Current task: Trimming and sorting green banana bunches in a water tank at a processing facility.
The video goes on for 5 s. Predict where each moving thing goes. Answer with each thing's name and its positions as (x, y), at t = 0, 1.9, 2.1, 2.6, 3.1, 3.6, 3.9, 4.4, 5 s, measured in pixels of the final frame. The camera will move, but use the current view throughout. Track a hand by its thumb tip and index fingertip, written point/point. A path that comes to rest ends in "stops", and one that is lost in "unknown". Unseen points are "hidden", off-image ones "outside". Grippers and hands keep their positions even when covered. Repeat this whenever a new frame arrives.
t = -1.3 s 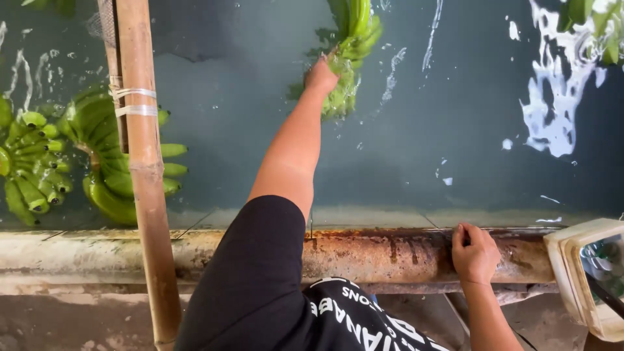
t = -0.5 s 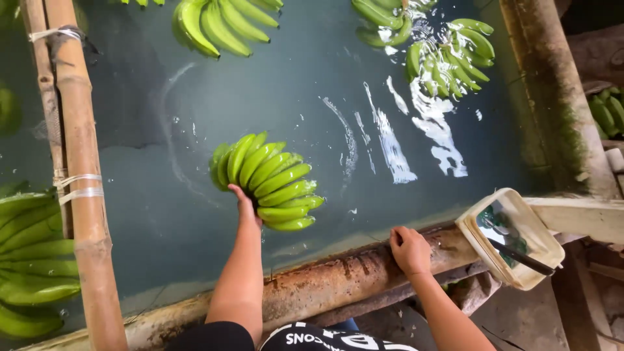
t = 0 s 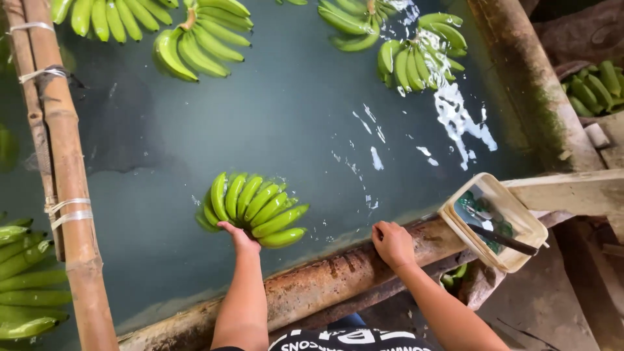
green banana bunch: (253, 210) (241, 187) (250, 184) (245, 195) (259, 198) (247, 198) (256, 194) (258, 186) (268, 176)
curved knife with black handle: (503, 240) hidden (387, 179) (301, 169) (317, 135) (357, 190) (360, 179) (307, 180) (310, 196)
left hand: (216, 223)/(238, 209) (209, 192)/(225, 182) (207, 200)/(231, 181) (201, 206)/(225, 181) (258, 211)/(246, 189) (274, 207)/(266, 203) (207, 213)/(206, 219) (218, 190)/(198, 186) (251, 183)/(234, 181)
right hand: (374, 228)/(378, 230) (516, 220)/(516, 218) (370, 179)/(368, 169) (301, 169)/(298, 167) (304, 133)/(309, 137) (352, 171)/(356, 176) (355, 167)/(357, 170) (310, 189)/(311, 174) (294, 192)/(275, 184)

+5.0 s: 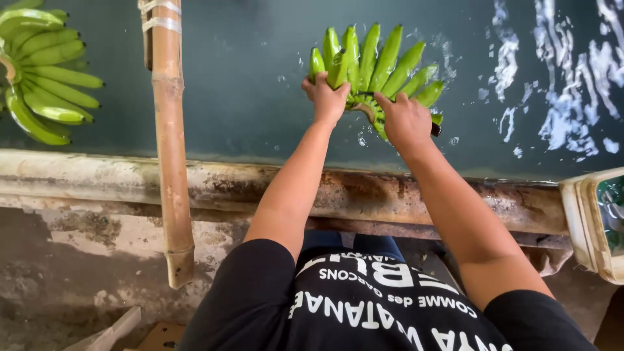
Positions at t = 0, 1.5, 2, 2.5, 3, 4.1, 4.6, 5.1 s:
green banana bunch: (375, 80) (396, 96) (361, 92) (248, 80) (75, 87) stops
curved knife with black handle: (414, 119) (495, 261) (490, 332) (487, 237) (580, 2) outside outside outside
single green banana: hidden (474, 230) (516, 281) hidden hidden hidden hidden hidden
left hand: (345, 85)/(328, 75) (388, 153)/(406, 116) (344, 117)/(349, 114) (244, 109)/(248, 98) (334, 150)/(322, 135) (336, 138)/(331, 129) (343, 137)/(339, 128) (340, 134)/(334, 124)
right hand: (393, 109)/(376, 93) (484, 250)/(476, 241) (511, 310)/(500, 311) (469, 241)/(464, 227) outside outside outside outside

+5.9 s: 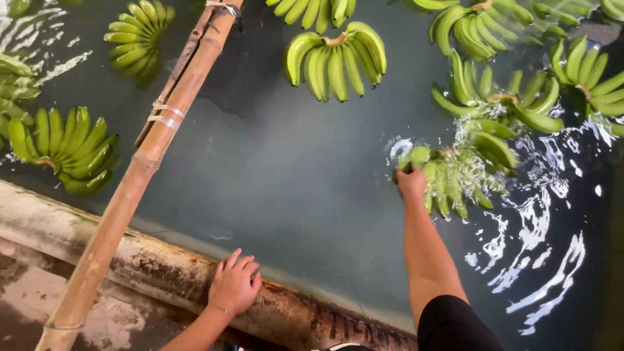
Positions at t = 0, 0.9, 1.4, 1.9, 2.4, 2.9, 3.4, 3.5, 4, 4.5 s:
green banana bunch: (458, 171) (350, 210) (315, 226) (320, 220) (307, 203) (295, 189) (294, 190) (297, 190) (299, 190) (305, 191)
curved knife with black handle: (406, 172) (393, 268) (386, 341) (388, 350) outside (394, 350) (389, 327) (382, 308) (326, 246) (320, 242)
left hand: (257, 276)/(257, 265) (259, 266)/(261, 262) (323, 260)/(330, 225) (319, 247)/(325, 228) (295, 179)/(293, 190) (258, 174)/(285, 180) (265, 175)/(285, 188) (283, 180)/(296, 193) (310, 208)/(303, 211) (310, 218)/(307, 218)
right hand: (396, 169)/(407, 169) (380, 272)/(391, 260) (378, 337)/(383, 330) (383, 340)/(388, 334) (388, 346)/(391, 340) (390, 346)/(391, 337) (380, 320)/(389, 317) (379, 307)/(381, 304) (324, 255)/(320, 225) (320, 249)/(315, 226)

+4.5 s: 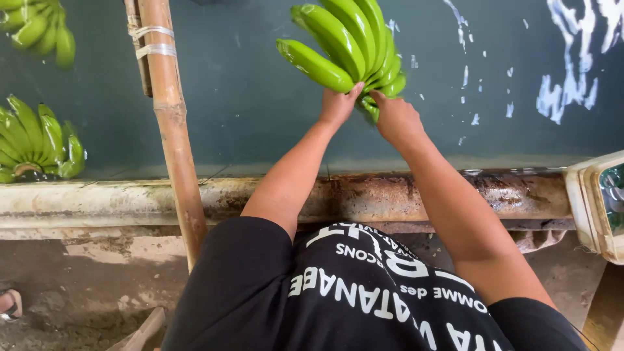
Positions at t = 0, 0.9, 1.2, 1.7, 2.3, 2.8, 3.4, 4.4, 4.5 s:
green banana bunch: (346, 54) (360, 59) (360, 80) (363, 81) (373, 88) (380, 90) (375, 96) (367, 96) (368, 97)
curved knife with black handle: (382, 105) (431, 162) (534, 289) (536, 253) (485, 226) (462, 216) (462, 216) (388, 91) (387, 89)
single green banana: hidden (416, 133) (502, 260) (558, 228) hidden hidden hidden hidden hidden
left hand: (359, 83)/(355, 85) (353, 87)/(340, 81) (354, 103)/(357, 95) (356, 110)/(351, 125) (353, 95)/(351, 92) (357, 96)/(359, 98) (314, 76)/(294, 69) (313, 88)/(297, 83) (313, 90)/(297, 83)
right hand: (388, 113)/(372, 91) (418, 159)/(436, 156) (512, 282)/(516, 276) (529, 255)/(542, 250) (476, 240)/(457, 220) (469, 233)/(459, 216) (465, 234)/(455, 215) (358, 97)/(372, 98) (355, 101)/(367, 99)

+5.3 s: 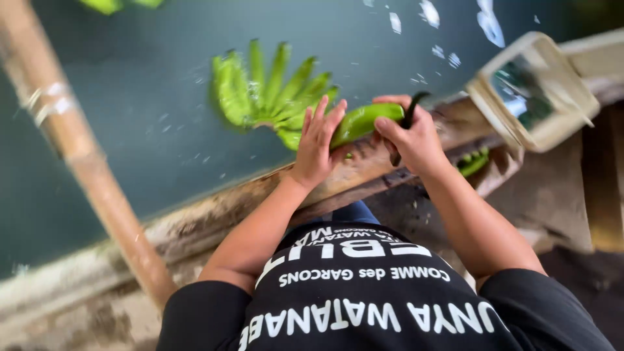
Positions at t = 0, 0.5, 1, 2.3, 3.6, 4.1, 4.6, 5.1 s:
green banana bunch: (273, 96) (276, 89) (282, 97) (244, 113) (242, 123) (156, 133) (136, 140) (129, 151)
curved knife with black handle: (406, 122) (524, 206) (389, 199) (341, 216) (341, 216) (341, 216) hidden hidden
single green banana: (365, 122) (527, 174) (527, 174) hidden hidden hidden hidden hidden
left hand: (352, 146)/(341, 111) (242, 111)/(241, 131) (258, 120)/(263, 120) (248, 121)/(236, 126) (234, 115)/(237, 120) (204, 108)/(188, 107) (209, 92)/(192, 84) (184, 109)/(192, 110)
right hand: (379, 120)/(376, 103) (501, 198)/(513, 187) (378, 212)/(362, 200) (547, 61)/(552, 71) (374, 99)/(375, 94) (246, 37)/(249, 19) (236, 48)/(243, 32) (248, 25)/(252, 13)

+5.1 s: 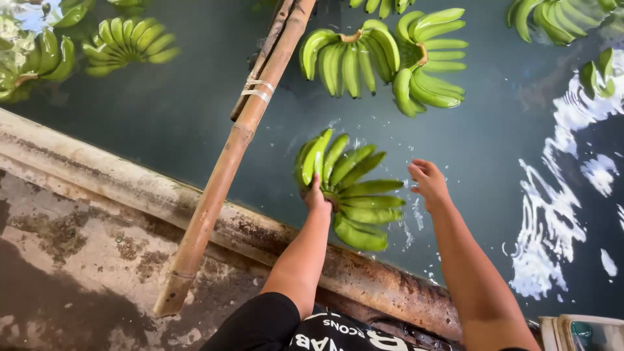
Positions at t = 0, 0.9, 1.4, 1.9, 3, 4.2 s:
green banana bunch: (351, 190) (284, 319) stops
green banana bunch: (431, 60) (431, 60) (431, 60) (431, 60) (416, 102) (438, 162)
green banana bunch: (349, 59) (349, 59) (349, 59) (349, 59) (349, 59) (335, 95)
left hand: (316, 173)/(314, 176) (310, 256)/(304, 239) (311, 256)/(309, 252) (326, 244)/(325, 241) (399, 156)/(400, 151) (331, 155)/(332, 143)
right hand: (411, 167)/(414, 161) (456, 301)/(458, 303) (457, 312)/(459, 314) (451, 305)/(456, 310) (452, 306)/(454, 305) (453, 298)/(454, 301)

